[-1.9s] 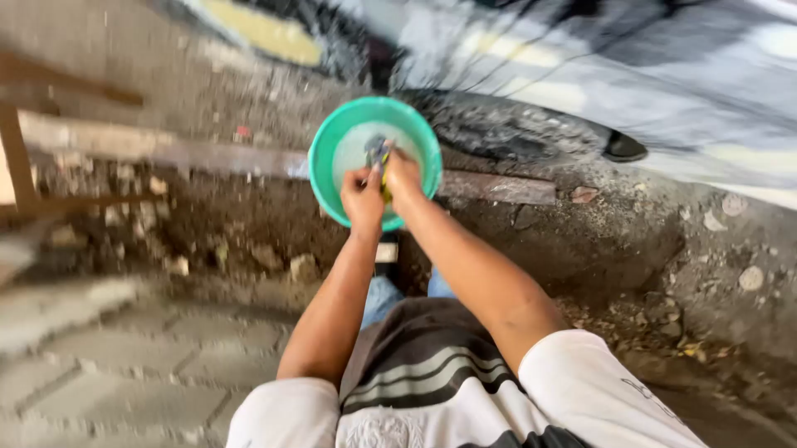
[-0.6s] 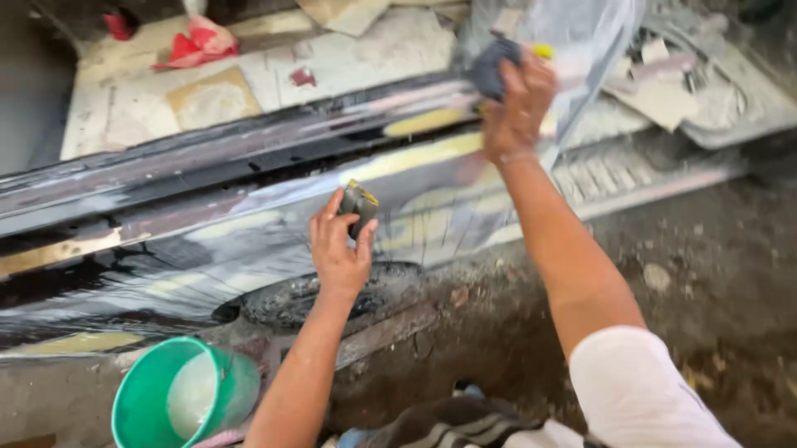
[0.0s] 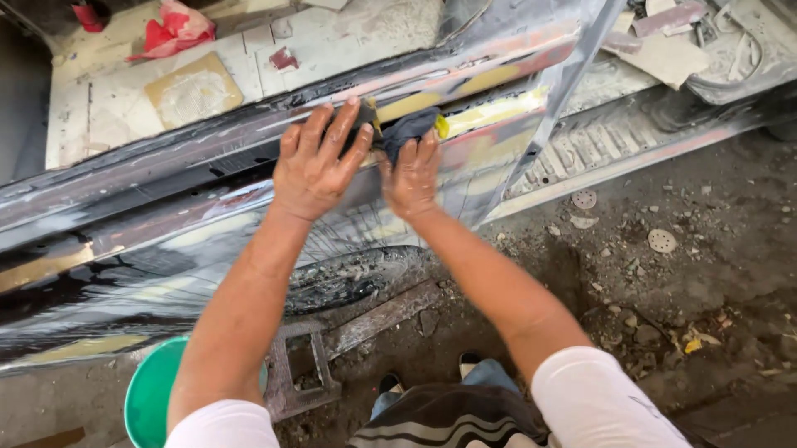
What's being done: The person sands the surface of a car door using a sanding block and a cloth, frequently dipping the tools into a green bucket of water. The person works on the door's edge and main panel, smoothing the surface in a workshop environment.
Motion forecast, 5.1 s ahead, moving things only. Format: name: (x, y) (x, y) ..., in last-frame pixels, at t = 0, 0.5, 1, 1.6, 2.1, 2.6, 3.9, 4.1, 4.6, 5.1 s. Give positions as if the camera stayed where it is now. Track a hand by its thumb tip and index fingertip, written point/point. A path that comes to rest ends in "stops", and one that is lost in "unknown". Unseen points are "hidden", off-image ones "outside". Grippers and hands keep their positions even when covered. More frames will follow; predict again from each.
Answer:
dark sanding block wrapped in sandpaper: (360, 121) (520, 81) (541, 81) (533, 88) (505, 94) (431, 118) (453, 114) (556, 74) (492, 101) (378, 135)
gray-blue and yellow cloth: (412, 131) (513, 116) (461, 171) (464, 177) (452, 174) (452, 155) (452, 161) (468, 181) (457, 171) (457, 155)
left hand: (358, 147)/(362, 128) (498, 113)/(509, 86) (515, 114)/(530, 90) (507, 124)/(514, 105) (493, 127)/(503, 106) (421, 146)/(437, 125) (442, 141)/(455, 121) (527, 112)/(527, 102) (481, 132)/(489, 111) (382, 160)/(392, 142)
right hand: (382, 153)/(412, 132) (492, 133)/(509, 105) (459, 179)/(455, 148) (458, 180)/(451, 135) (453, 181)/(453, 148) (460, 183)/(455, 150) (456, 183)/(452, 151) (453, 180)/(449, 136) (453, 182)/(450, 144) (466, 182)/(462, 148)

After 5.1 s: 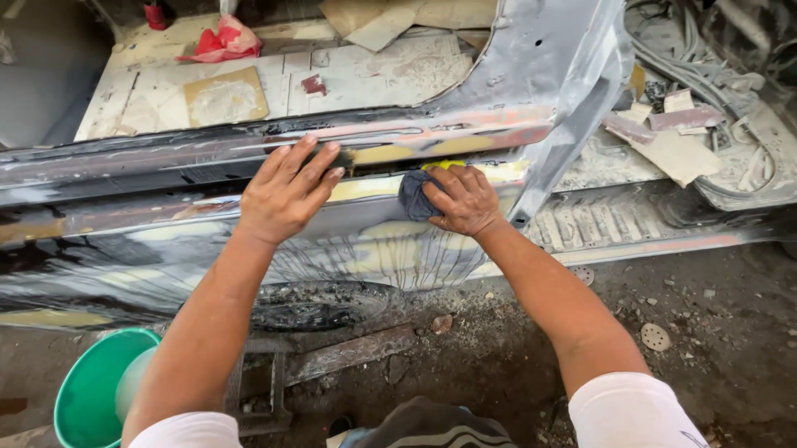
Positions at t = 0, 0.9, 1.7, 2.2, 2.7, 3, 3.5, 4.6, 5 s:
dark sanding block wrapped in sandpaper: (335, 159) (475, 141) (524, 123) (496, 132) (378, 156) (483, 134) (521, 127) (363, 152) (414, 137)
gray-blue and yellow cloth: (425, 190) (425, 211) (439, 209) (427, 208) (422, 189) (431, 210) (440, 210) (422, 189) (421, 195)
left hand: (337, 182)/(348, 167) (459, 174)/(471, 155) (497, 159)/(502, 147) (482, 167)/(491, 148) (371, 177)/(376, 162) (463, 164)/(473, 148) (503, 163)/(510, 151) (360, 174)/(364, 160) (413, 165)/(416, 145)

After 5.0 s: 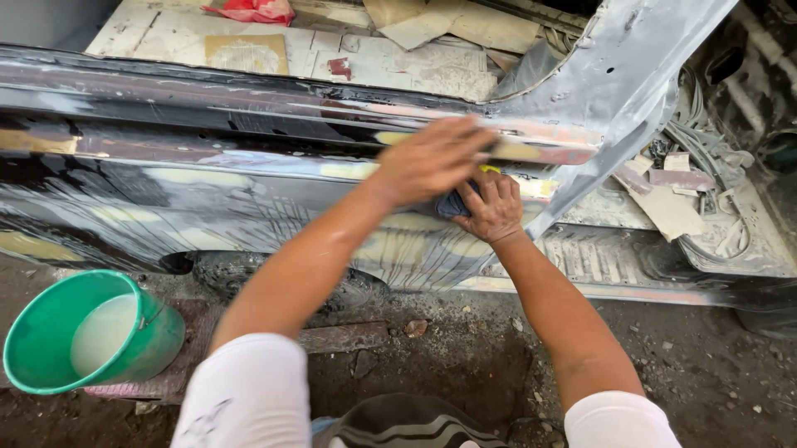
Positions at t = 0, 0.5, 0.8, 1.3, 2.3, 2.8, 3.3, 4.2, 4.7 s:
dark sanding block wrapped in sandpaper: (483, 141) (582, 149) (407, 145) (454, 148) (576, 151) (524, 151) (396, 138) (562, 161) (478, 156)
gray-blue and yellow cloth: (456, 199) (451, 182) (462, 192) (460, 195) (449, 184) (459, 208) (457, 190) (466, 217) (457, 202)
left hand: (473, 167)/(483, 149) (544, 177)/(550, 170) (403, 163)/(410, 152) (435, 170)/(446, 160) (535, 176)/(544, 168) (498, 176)/(508, 165) (393, 155)/(399, 146) (531, 188)/(530, 179) (458, 176)/(472, 164)

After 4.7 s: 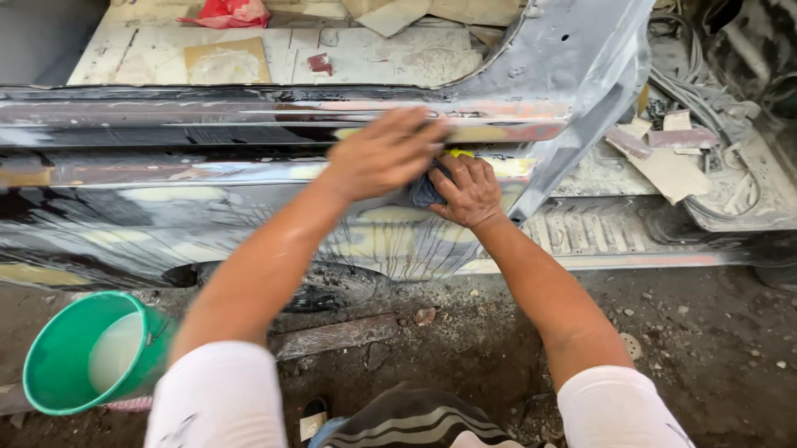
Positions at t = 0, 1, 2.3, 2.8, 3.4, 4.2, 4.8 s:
dark sanding block wrapped in sandpaper: (437, 134) (513, 129) (577, 118) (295, 128) (258, 112) (252, 118) (448, 129)
gray-blue and yellow cloth: (431, 184) (431, 199) (425, 170) (505, 158) (303, 120) (304, 144) (447, 178)
left hand: (420, 158)/(432, 143) (483, 143)/(494, 134) (548, 152)/(556, 139) (299, 144)/(300, 136) (270, 138)/(270, 128) (263, 140)/(258, 128) (439, 152)/(444, 140)
right hand: (424, 201)/(432, 171) (427, 206)/(433, 157) (435, 197)/(431, 171) (514, 175)/(521, 147) (319, 132)/(293, 110) (338, 154)/(298, 141) (442, 188)/(447, 160)

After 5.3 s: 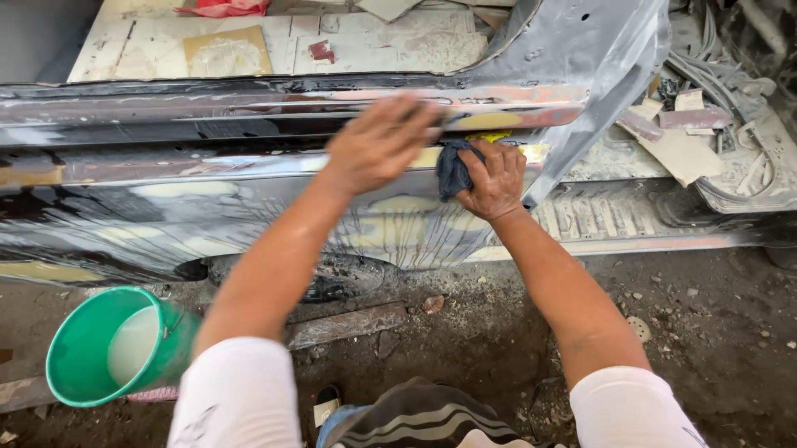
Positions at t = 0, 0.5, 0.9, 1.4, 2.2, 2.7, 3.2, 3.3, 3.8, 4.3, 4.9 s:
dark sanding block wrapped in sandpaper: (431, 119) (378, 121) (383, 127) (572, 112) (375, 130) (224, 174) (453, 160) (412, 160) (483, 162) (452, 157) (211, 170)
gray-blue and yellow cloth: (460, 165) (465, 164) (460, 168) (468, 191) (459, 173) (282, 181) (503, 162) (514, 160) (518, 161) (517, 155) (355, 159)
left hand: (418, 141)/(433, 123) (369, 141)/(379, 127) (372, 150)/(384, 133) (539, 142)/(551, 128) (361, 149)/(375, 135) (241, 194)/(224, 176) (443, 185)/(454, 165) (392, 182)/(415, 161) (460, 182)/(478, 164) (455, 187)/(459, 160) (220, 196)/(211, 176)
right hand: (452, 176)/(462, 149) (457, 178)/(465, 151) (458, 182)/(462, 152) (451, 189)/(463, 152) (453, 190)/(461, 160) (310, 207)/(284, 167) (509, 175)/(510, 151) (517, 175)/(517, 151) (520, 175)/(524, 152) (517, 168)/(523, 145) (348, 190)/(345, 154)

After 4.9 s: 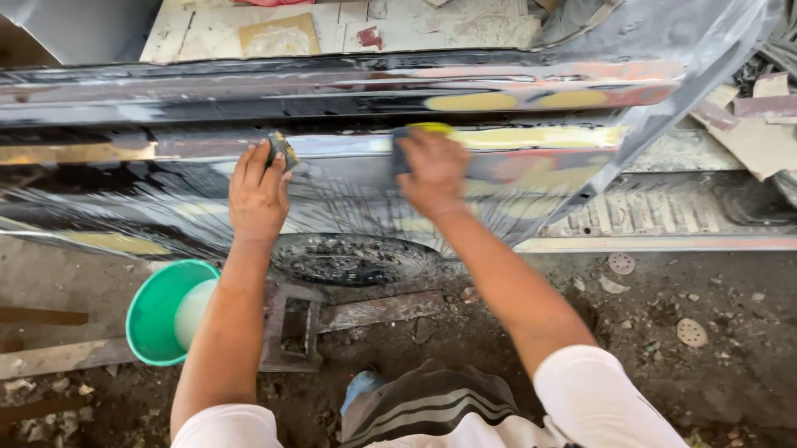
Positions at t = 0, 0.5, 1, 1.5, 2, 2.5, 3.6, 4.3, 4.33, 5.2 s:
dark sanding block wrapped in sandpaper: (280, 151) (358, 158) (600, 147) (617, 158) (579, 160) (389, 150) (563, 149) (506, 152) (513, 150) (444, 150)
gray-blue and yellow cloth: (412, 147) (514, 158) (610, 190) (616, 173) (635, 171) (430, 146) (603, 153) (600, 154) (600, 154) (590, 155)
left hand: (286, 176)/(280, 156) (358, 178)/(358, 161) (579, 175)/(595, 155) (597, 181)/(613, 164) (557, 180)/(582, 162) (381, 175)/(386, 157) (537, 175)/(558, 157) (489, 176)/(508, 159) (502, 178)/(518, 158) (437, 176)/(445, 154)
right hand: (402, 177)/(404, 142) (522, 178)/(522, 151) (616, 196)/(630, 176) (618, 174)/(633, 156) (635, 176)/(652, 156) (416, 179)/(417, 150) (602, 166)/(608, 144) (594, 164)/(599, 145) (594, 163)/(600, 144) (587, 165)/(591, 147)

